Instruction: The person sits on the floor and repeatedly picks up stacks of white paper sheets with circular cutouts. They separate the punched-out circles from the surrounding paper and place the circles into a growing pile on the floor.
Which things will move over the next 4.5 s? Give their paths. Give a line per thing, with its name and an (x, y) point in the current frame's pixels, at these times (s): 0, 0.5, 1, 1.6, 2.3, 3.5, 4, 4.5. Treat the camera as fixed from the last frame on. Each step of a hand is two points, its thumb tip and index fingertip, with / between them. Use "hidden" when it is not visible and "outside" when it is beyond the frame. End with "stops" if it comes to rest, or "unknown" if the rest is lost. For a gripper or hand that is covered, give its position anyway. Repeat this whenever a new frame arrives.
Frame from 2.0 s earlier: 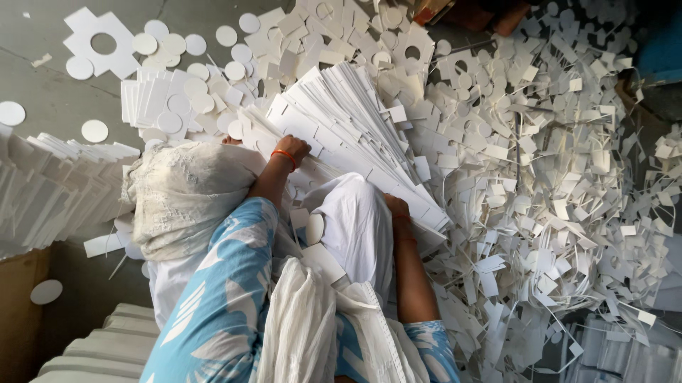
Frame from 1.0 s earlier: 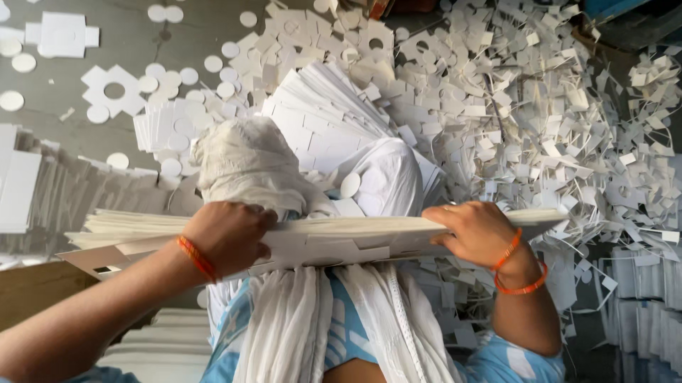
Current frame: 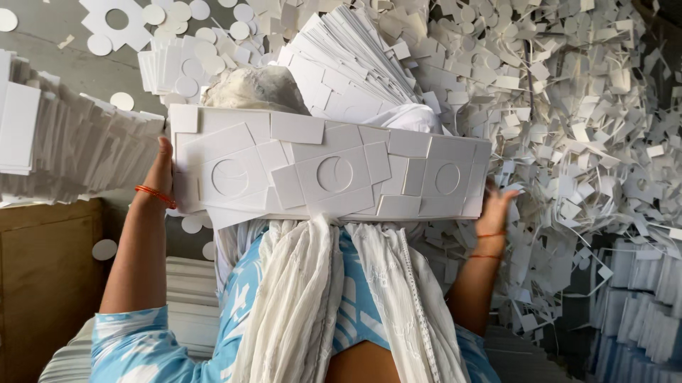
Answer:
stack of long white die-cut sheets: (330, 172) (321, 180) (329, 163) (335, 163) (330, 161) (327, 159) (339, 161) (328, 164)
left hand: (155, 141)/(177, 144) (194, 172)/(182, 147) (165, 149)/(159, 132) (181, 143)/(129, 112) (252, 182)/(249, 131) (221, 149)/(208, 125) (228, 135)/(227, 117) (342, 148)/(338, 97)
right hand: (514, 181)/(495, 175) (452, 166)/(453, 170) (485, 169)/(487, 161) (474, 162)/(495, 148) (338, 208)/(351, 160) (356, 164)/(377, 134) (378, 158)/(391, 144) (363, 193)/(391, 152)

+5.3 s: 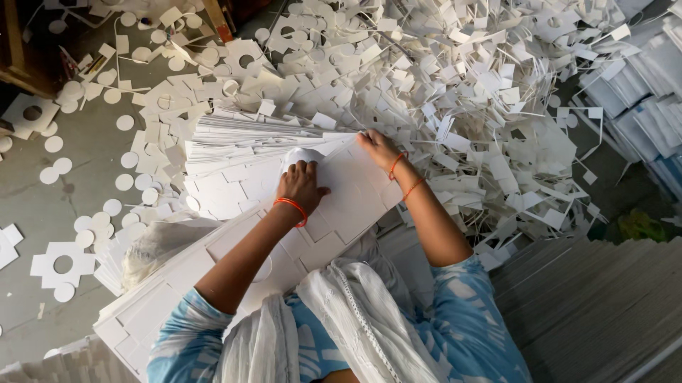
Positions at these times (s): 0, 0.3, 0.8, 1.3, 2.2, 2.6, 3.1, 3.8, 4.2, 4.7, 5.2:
stack of long white die-cut sheets: (266, 255) (266, 253) (271, 265) (284, 281) (288, 278) (272, 301) (288, 280) (285, 289) (269, 299) (260, 305) (283, 273)
left hand: (327, 191)/(310, 163) (332, 188)/(318, 154) (349, 232)/(357, 200) (333, 269)/(360, 253) (320, 273)/(357, 259) (323, 313)/(359, 299) (321, 267)/(355, 243) (325, 282)/(363, 252) (328, 308)/(362, 286) (320, 304)/(357, 277) (307, 257)/(340, 231)
right hand: (353, 130)/(360, 138) (353, 125)/(357, 135) (355, 148)/(366, 172) (330, 191)/(350, 214) (360, 195)/(371, 220) (330, 249)/(354, 267) (387, 201)/(388, 221) (374, 200)/(381, 222) (329, 233)/(343, 249) (332, 219)/(348, 241) (383, 213)/(389, 200)

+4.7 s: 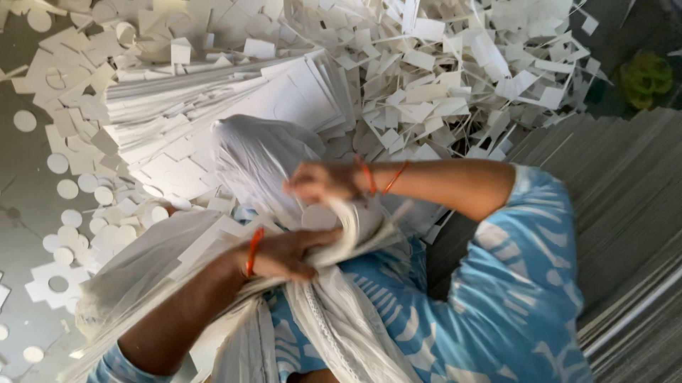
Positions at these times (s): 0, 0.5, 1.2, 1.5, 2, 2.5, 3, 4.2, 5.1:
stack of long white die-cut sheets: (245, 296) (257, 261) (255, 262) (252, 262) (255, 263) (254, 268) (246, 272) (246, 281) (250, 274)
left hand: (309, 273)/(341, 229) (278, 233)/(308, 188) (291, 225)/(310, 181) (286, 215)/(303, 165) (288, 225)/(307, 187) (297, 240)/(318, 211) (289, 235)/(308, 199) (305, 265)/(325, 243) (299, 258)/(330, 213)
right hand: (293, 180)/(320, 196) (349, 159)/(353, 139) (346, 172)/(355, 145) (330, 140)/(336, 130) (318, 125)/(328, 140) (308, 149)/(330, 164) (300, 133)/(309, 117) (313, 191)/(323, 189) (334, 179)/(325, 156)

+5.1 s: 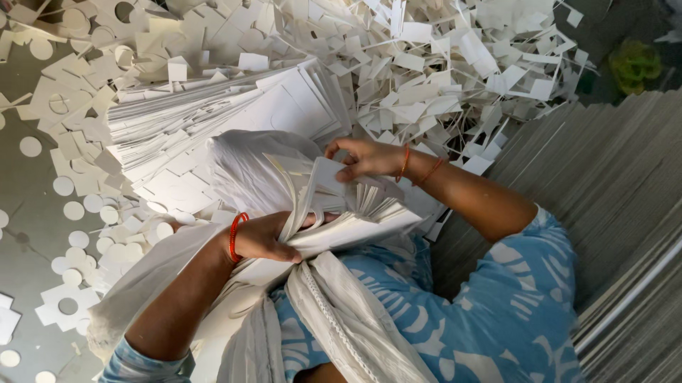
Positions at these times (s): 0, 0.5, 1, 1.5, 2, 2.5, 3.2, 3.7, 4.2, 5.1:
stack of long white die-cut sheets: (256, 282) (248, 273) (248, 262) (251, 253) (252, 251) (212, 282) (187, 277) stops
small stack of white tabbed card blanks: hidden hidden hidden (327, 172) (340, 164) (362, 116) (225, 261) (231, 290) (209, 275) (208, 248)
left hand: (303, 263)/(331, 218) (269, 245)/(286, 212) (278, 228)/(294, 194) (271, 148)/(290, 161) (277, 164)/(260, 150) (249, 204)/(217, 184) (231, 280)/(138, 284) (216, 327)/(203, 314) (184, 321)/(173, 307) (184, 308)/(178, 276)
right hand: (334, 184)/(323, 162) (321, 193)/(305, 177) (314, 170)/(309, 155) (308, 172)/(286, 123) (333, 149)/(324, 115) (383, 99)/(388, 70) (259, 258)/(249, 227) (244, 268)/(220, 220) (319, 124)/(315, 111) (215, 195)/(208, 178)

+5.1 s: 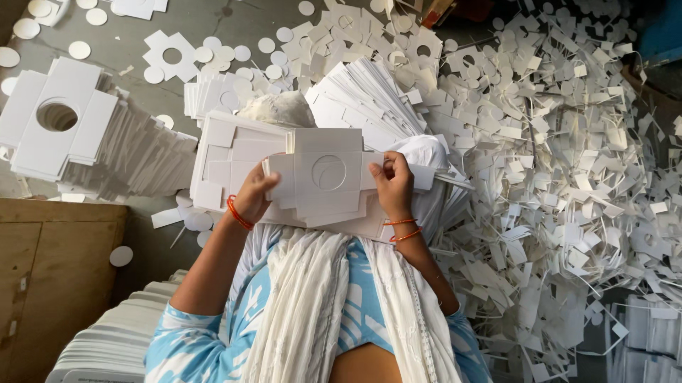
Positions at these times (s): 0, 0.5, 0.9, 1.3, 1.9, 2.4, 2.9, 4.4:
small stack of white tabbed card blanks: (325, 176) (319, 177) (321, 180) (327, 177) (345, 155) (351, 161) (350, 161) (334, 181)
left hand: (275, 175)/(288, 159) (276, 190)/(255, 146) (278, 188)/(271, 161) (281, 192)/(275, 155) (298, 162)/(301, 142) (319, 180)/(312, 160) (322, 178)/(315, 163) (329, 208)/(324, 175)
right hand: (369, 167)/(381, 157) (364, 189)/(382, 155) (353, 189)/(379, 157) (348, 185)/(371, 154) (359, 165)/(376, 142) (359, 159)/(373, 149) (349, 165)/(376, 147) (331, 195)/(352, 154)

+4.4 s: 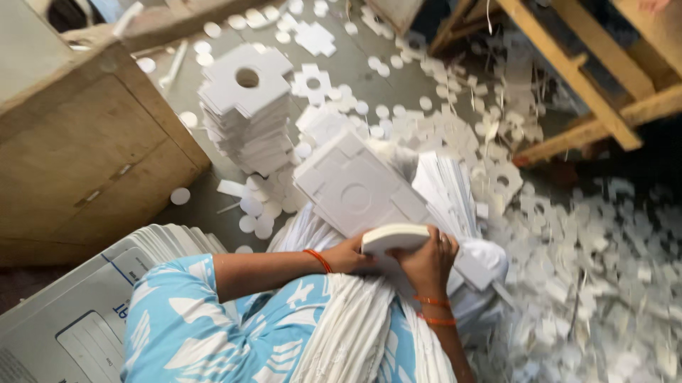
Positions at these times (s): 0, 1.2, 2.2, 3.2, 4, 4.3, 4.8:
small stack of white tabbed card blanks: (394, 243) (387, 294) (388, 307) (404, 248) (389, 249) (377, 254) (365, 256)
left hand: (377, 262)/(387, 232) (365, 282)/(380, 271) (381, 290)/(398, 291) (367, 247)/(396, 234) (368, 263)/(386, 240) (368, 269)/(377, 236) (348, 242)/(364, 234)
right hand: (386, 252)/(423, 229) (404, 293)/(425, 292) (395, 318)/(424, 312) (407, 249)/(434, 243) (381, 263)/(421, 234) (367, 263)/(404, 240) (367, 265)/(410, 234)

